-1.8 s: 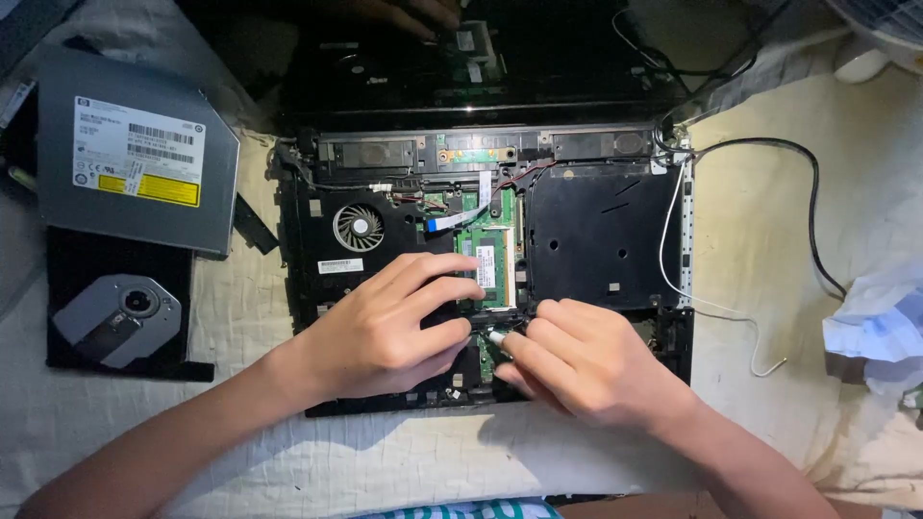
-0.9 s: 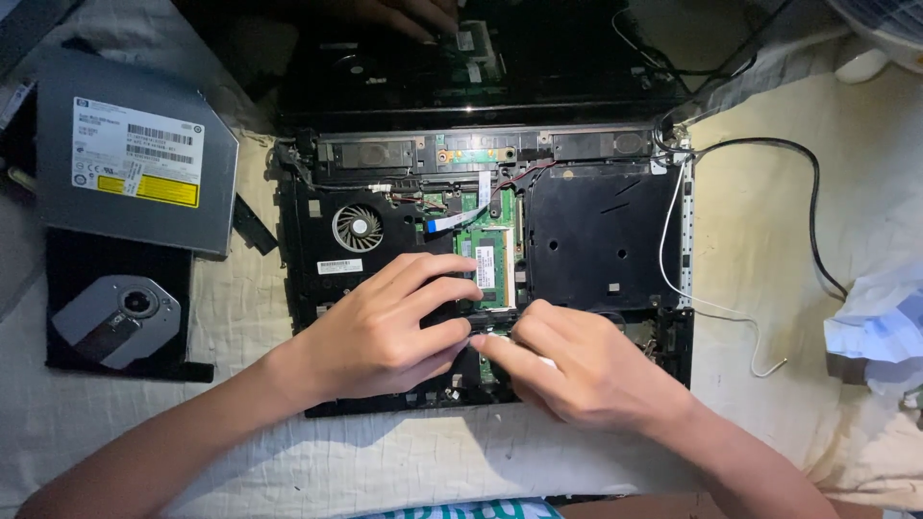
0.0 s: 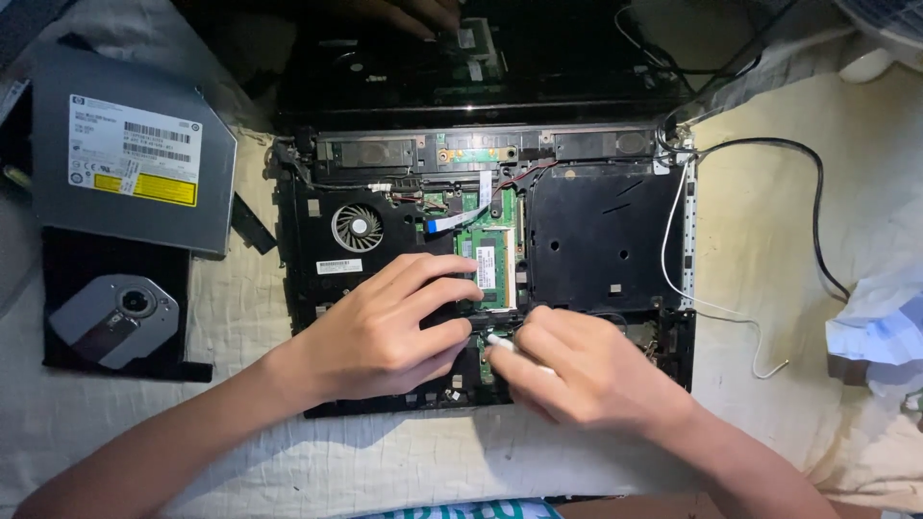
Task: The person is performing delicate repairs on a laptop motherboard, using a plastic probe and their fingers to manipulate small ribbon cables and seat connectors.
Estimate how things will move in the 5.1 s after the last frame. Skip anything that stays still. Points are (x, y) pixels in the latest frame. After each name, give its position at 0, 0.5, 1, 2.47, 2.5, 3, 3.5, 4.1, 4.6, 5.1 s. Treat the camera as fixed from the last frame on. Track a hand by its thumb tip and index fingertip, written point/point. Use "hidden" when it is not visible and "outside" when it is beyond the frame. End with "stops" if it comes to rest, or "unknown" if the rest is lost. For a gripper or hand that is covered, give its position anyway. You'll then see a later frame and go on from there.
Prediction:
white pen-like probe tool: (522, 356) (518, 360) (526, 359) (540, 352) (540, 352) (540, 350) (497, 335) (521, 349) (500, 340) (499, 339)
right hand: (511, 358)/(499, 350) (499, 373)/(495, 362) (514, 353)/(501, 345) (513, 345)/(502, 330) (514, 345)/(502, 329) (512, 346)/(502, 331) (495, 363)/(500, 335) (521, 349)/(497, 344) (502, 354)/(515, 340) (499, 357)/(506, 346)

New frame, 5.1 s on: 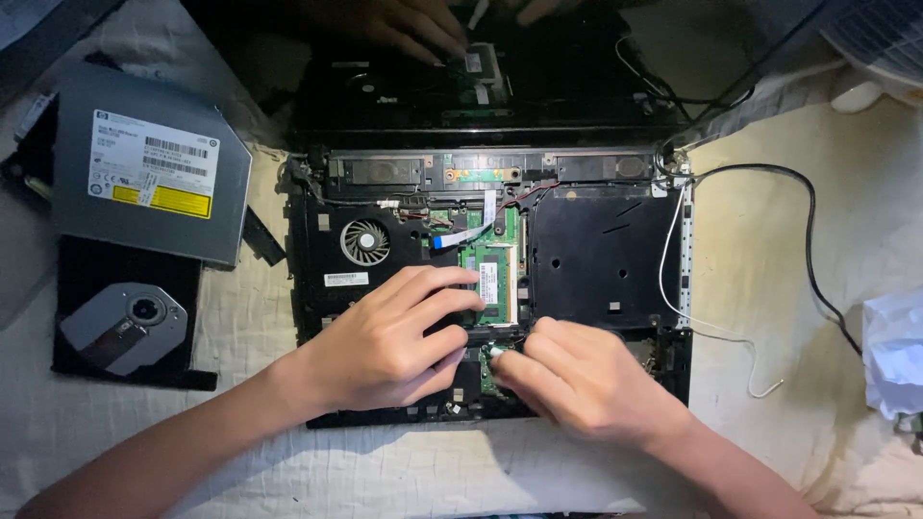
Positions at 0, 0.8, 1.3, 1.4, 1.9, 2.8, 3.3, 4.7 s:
white pen-like probe tool: (500, 353) (521, 371) (566, 333) (577, 317) (579, 308) (581, 312) stops
left hand: (465, 345)/(445, 344) (470, 340)/(449, 341) (460, 330)/(453, 326) (462, 318)/(454, 316) (462, 306)/(449, 310) (465, 316)/(452, 314) stops
right hand: (500, 371)/(507, 360) (515, 372)/(500, 370) (545, 339)/(555, 325) (553, 317)/(568, 303) (569, 311)/(568, 302) (571, 310)/(571, 305) stops

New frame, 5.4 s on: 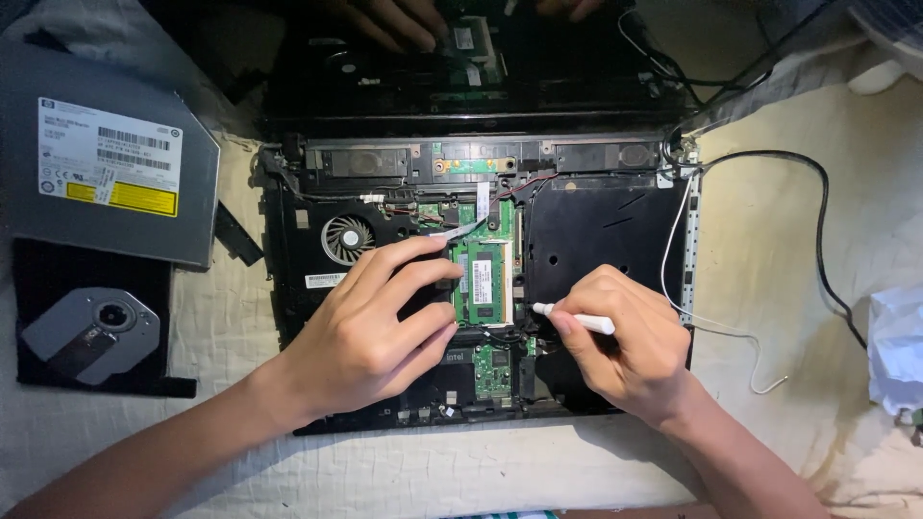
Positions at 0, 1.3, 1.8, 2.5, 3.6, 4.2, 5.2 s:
left hand: (456, 320)/(440, 316) (461, 335)/(449, 333) (460, 342)/(444, 339) (454, 338)/(439, 342) (466, 344)/(449, 331) (466, 342)/(448, 332) (462, 336)/(459, 323)

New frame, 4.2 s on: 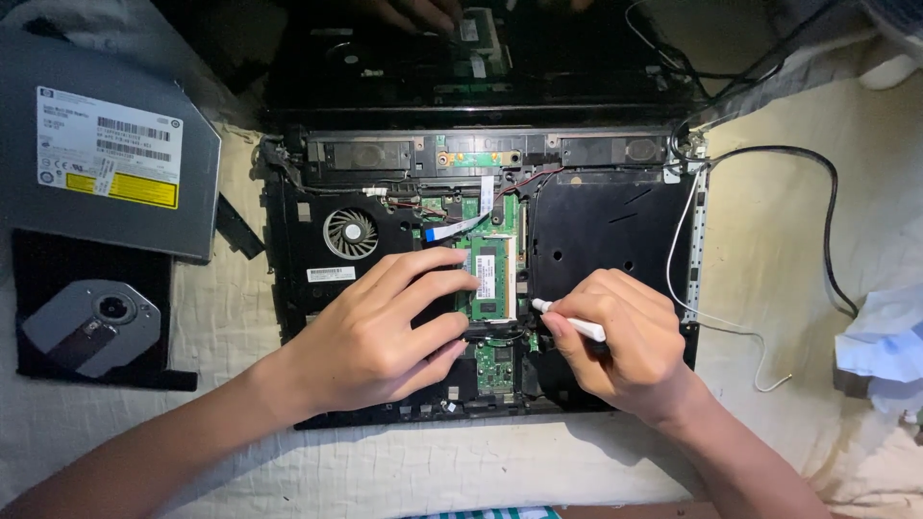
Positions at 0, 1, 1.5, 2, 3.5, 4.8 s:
left hand: (469, 338)/(452, 328) (465, 332)/(463, 319) (468, 334)/(482, 303) stops

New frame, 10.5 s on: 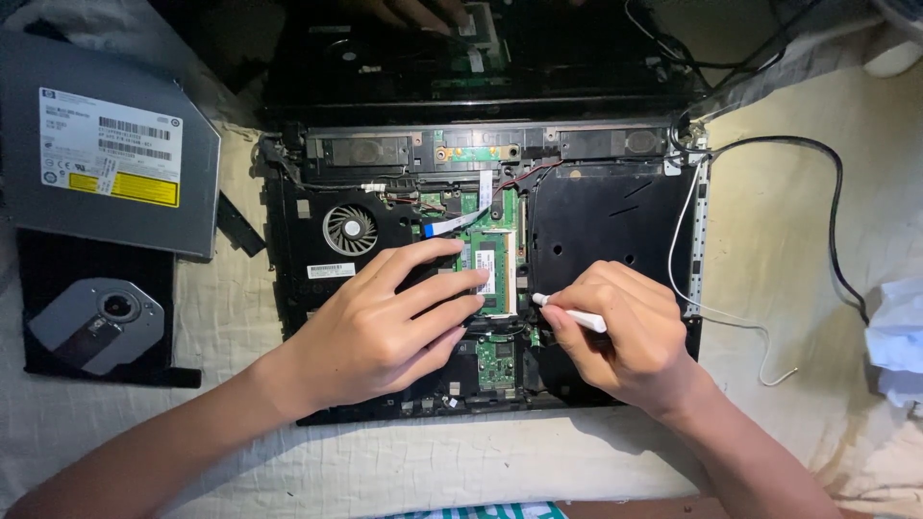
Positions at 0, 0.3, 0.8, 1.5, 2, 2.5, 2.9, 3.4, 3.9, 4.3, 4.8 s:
white pen-like probe tool: (567, 311) (567, 311) (567, 311) (567, 311) (567, 312) (567, 312) (552, 341) (549, 347) (545, 339) (550, 331) (549, 331)
left hand: (468, 326)/(479, 299) (469, 326)/(480, 299) (468, 326)/(479, 299) (448, 320)/(474, 302) (443, 304)/(475, 302) (440, 302)/(482, 289) stops
right hand: (547, 305)/(558, 308) (548, 307)/(557, 306) (548, 307)/(557, 306) (548, 307)/(557, 306) (548, 307)/(557, 305) (547, 307)/(557, 306) (537, 351)/(538, 336) (532, 359)/(534, 344) (529, 347)/(532, 335) (537, 338)/(540, 328) (535, 338)/(539, 329)

